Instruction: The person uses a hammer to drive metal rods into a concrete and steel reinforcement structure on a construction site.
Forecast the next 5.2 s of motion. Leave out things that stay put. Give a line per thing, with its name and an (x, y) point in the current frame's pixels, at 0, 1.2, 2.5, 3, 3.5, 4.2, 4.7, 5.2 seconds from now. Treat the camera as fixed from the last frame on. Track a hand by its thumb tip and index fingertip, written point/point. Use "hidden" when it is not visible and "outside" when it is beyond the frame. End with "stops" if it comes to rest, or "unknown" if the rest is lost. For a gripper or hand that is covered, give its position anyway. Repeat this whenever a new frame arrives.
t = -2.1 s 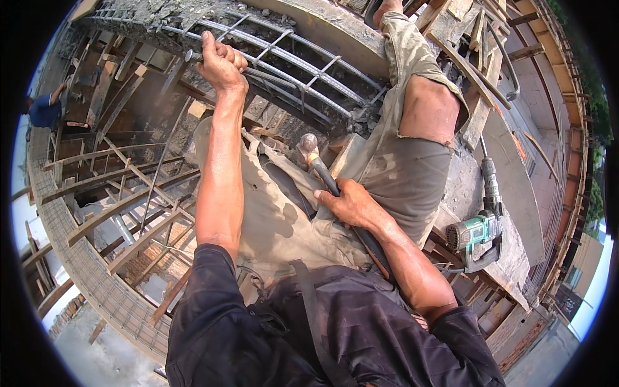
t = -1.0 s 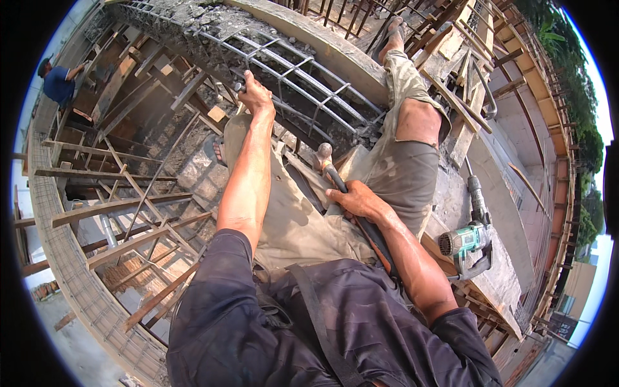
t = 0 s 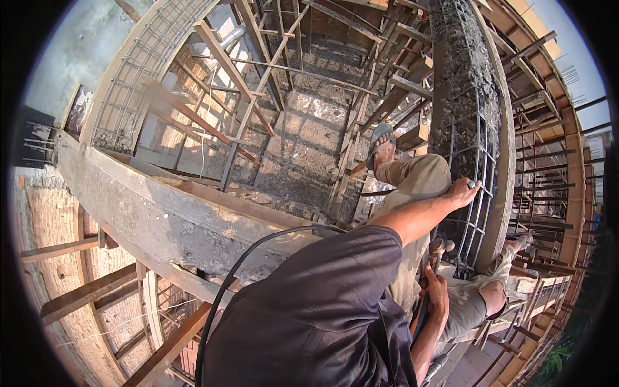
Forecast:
hammer with black and orange handle: (431, 276) (443, 293) (459, 301) (443, 292) (445, 292) (448, 293) (437, 293) (435, 292)
long steel chisel rod: (466, 190) (459, 199) (265, 90) (259, 171) (256, 194) (261, 194) hidden hidden
left hand: (479, 181)/(469, 192) (477, 190)/(460, 201) (280, 75)/(277, 97) (274, 169)/(260, 174) (252, 199)/(247, 201) (244, 203)/(241, 212) (240, 202)/(238, 206) (243, 181)/(235, 187)
right hand: (428, 265)/(423, 278) (441, 284)/(435, 291) (465, 288)/(458, 295) (439, 287)/(441, 295) (439, 286)/(444, 295) (444, 284)/(449, 297) (443, 281)/(447, 293) (444, 278)/(446, 289)

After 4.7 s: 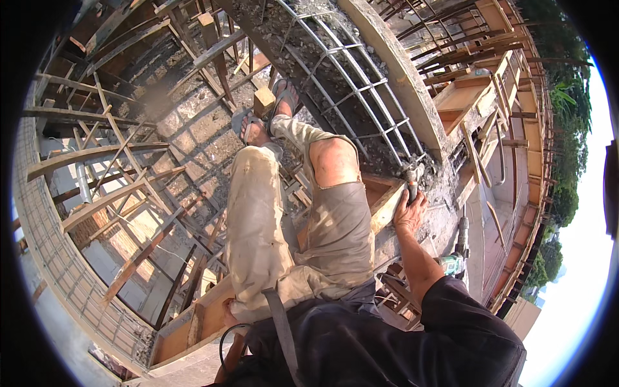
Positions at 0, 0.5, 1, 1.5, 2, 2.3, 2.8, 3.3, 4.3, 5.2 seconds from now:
hammer with black and orange handle: (411, 196) (409, 200) (406, 206) (411, 215) stops
long steel chisel rod: hidden hidden hidden (199, 229) (465, 106) (428, 70) (396, 72) (408, 46) hidden hidden
left hand: (233, 299)/(235, 299) (217, 285)/(219, 290) (202, 269)/(205, 280) (215, 202)/(205, 224) (491, 126)/(456, 113) (443, 92)/(424, 76) (405, 85)/(398, 74) (404, 80)/(416, 63) (388, 78)/(402, 62) (382, 73)/(396, 59)
right hand: (406, 190)/(419, 190) (405, 188)/(415, 190) (403, 191)/(415, 190) (385, 215)/(405, 209) (408, 238)/(422, 239) (394, 249)/(412, 248) (370, 243)/(389, 242) (370, 232)/(388, 242) (374, 235)/(390, 247) (366, 234)/(382, 245)

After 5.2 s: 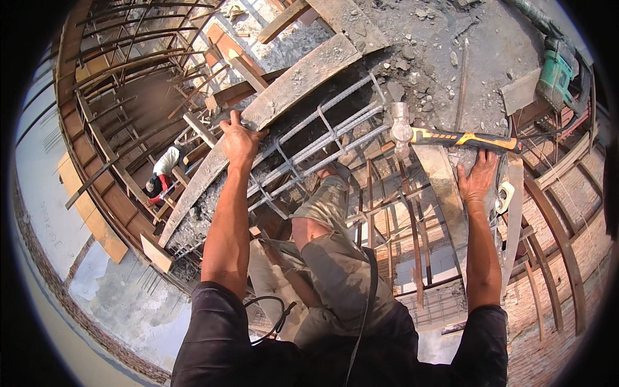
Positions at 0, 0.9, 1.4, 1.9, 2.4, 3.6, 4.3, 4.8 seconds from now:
left hand: (268, 132)/(240, 112) outside (376, 16)/(378, 5) (365, 21)/(364, 14) (359, 26)/(366, 17) (362, 27)/(366, 17) (366, 26)/(365, 18) (375, 15)/(362, 6)
right hand: (460, 162)/(483, 146) (457, 159)/(481, 143) (459, 161)/(487, 148) (470, 151)/(486, 152) (472, 158)/(486, 156) (474, 156)/(488, 154) (472, 156)/(484, 155) (474, 151)/(488, 146)

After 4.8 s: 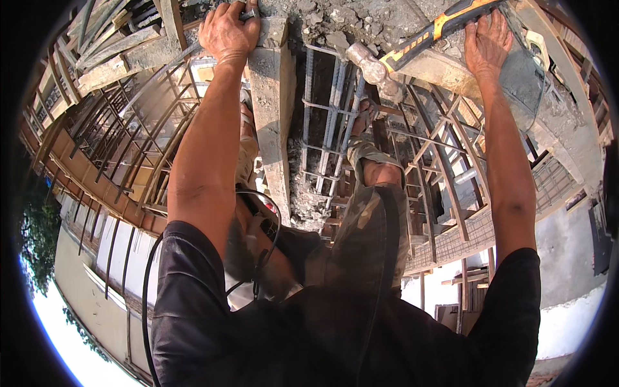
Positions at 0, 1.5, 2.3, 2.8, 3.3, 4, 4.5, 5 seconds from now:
hammer with black and orange handle: (433, 32) (433, 34) (351, 217) (345, 187) (342, 200) (338, 270) (330, 254) (329, 300)
long steel chisel rod: (192, 50) (188, 39) (179, 3) (190, 295) (285, 299) (304, 165) (327, 136) (339, 150)
left hand: (256, 3)/(243, 6) outside outside (155, 353)/(166, 329) (301, 327)/(305, 288) (326, 184)/(315, 159) (361, 163)/(372, 137) (368, 170)/(337, 149)
right hand: (472, 22)/(481, 6) (443, 38)/(437, 12) (347, 212)/(348, 212) (341, 182)/(345, 183) (338, 192)/(343, 194) (337, 256)/(342, 250) (332, 238)/(341, 234) (333, 279)/(338, 271)

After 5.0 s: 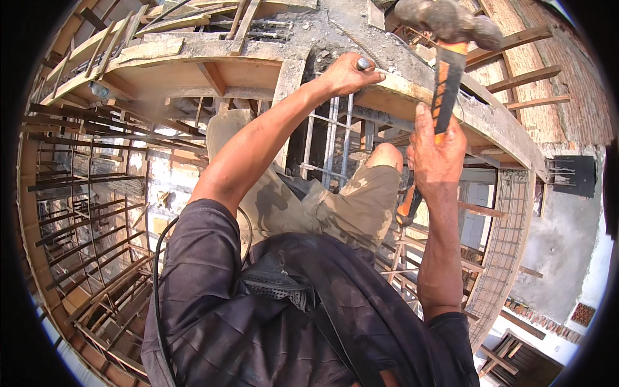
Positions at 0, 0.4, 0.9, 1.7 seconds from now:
hammer with black and orange handle: (440, 116) (575, 150) (566, 146) hidden
long steel chisel rod: (361, 67) (355, 63) (347, 63) (356, 66)
left hand: (383, 77)/(357, 80) (376, 73)/(351, 78) (368, 74)/(343, 78) (375, 78)/(350, 79)
right hand: (419, 111)/(417, 121) (583, 115)/(564, 120) (544, 102)/(529, 101) unknown

